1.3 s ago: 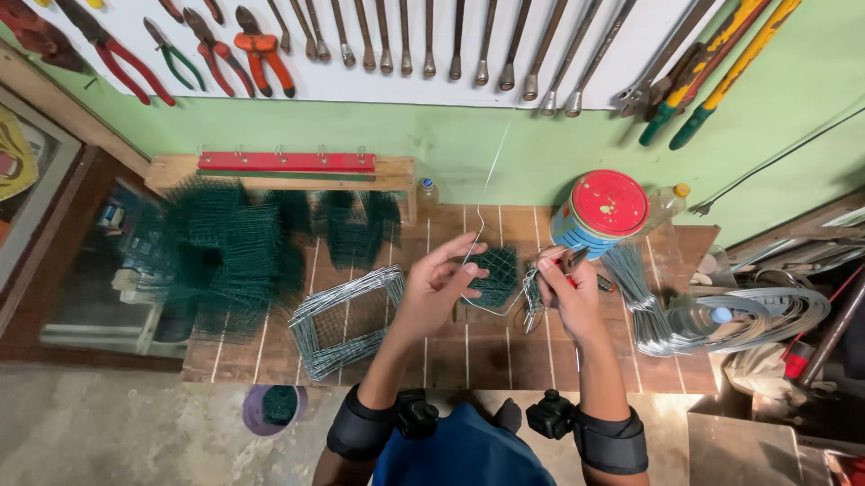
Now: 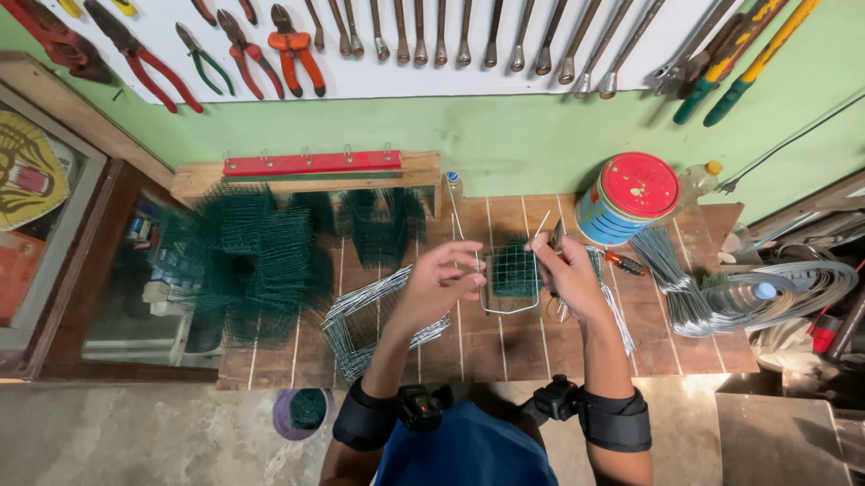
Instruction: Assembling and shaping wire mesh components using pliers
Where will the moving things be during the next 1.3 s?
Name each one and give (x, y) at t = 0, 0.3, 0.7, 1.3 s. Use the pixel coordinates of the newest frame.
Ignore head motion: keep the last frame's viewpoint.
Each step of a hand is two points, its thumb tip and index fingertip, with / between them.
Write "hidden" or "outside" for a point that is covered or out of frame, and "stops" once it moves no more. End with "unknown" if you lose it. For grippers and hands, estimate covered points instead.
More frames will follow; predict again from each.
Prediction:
bent wire frame with green mesh: (510, 274) (509, 230) (559, 223) (602, 220)
red-handled pliers: (553, 257) (576, 252) (610, 248) (659, 231)
left hand: (479, 280)/(483, 246) (479, 240)/(463, 217) (536, 241)/(508, 232) (586, 244)/(555, 229)
right hand: (538, 243)/(530, 250) (553, 243)/(556, 228) (610, 230)/(602, 213) (649, 223)/(641, 192)

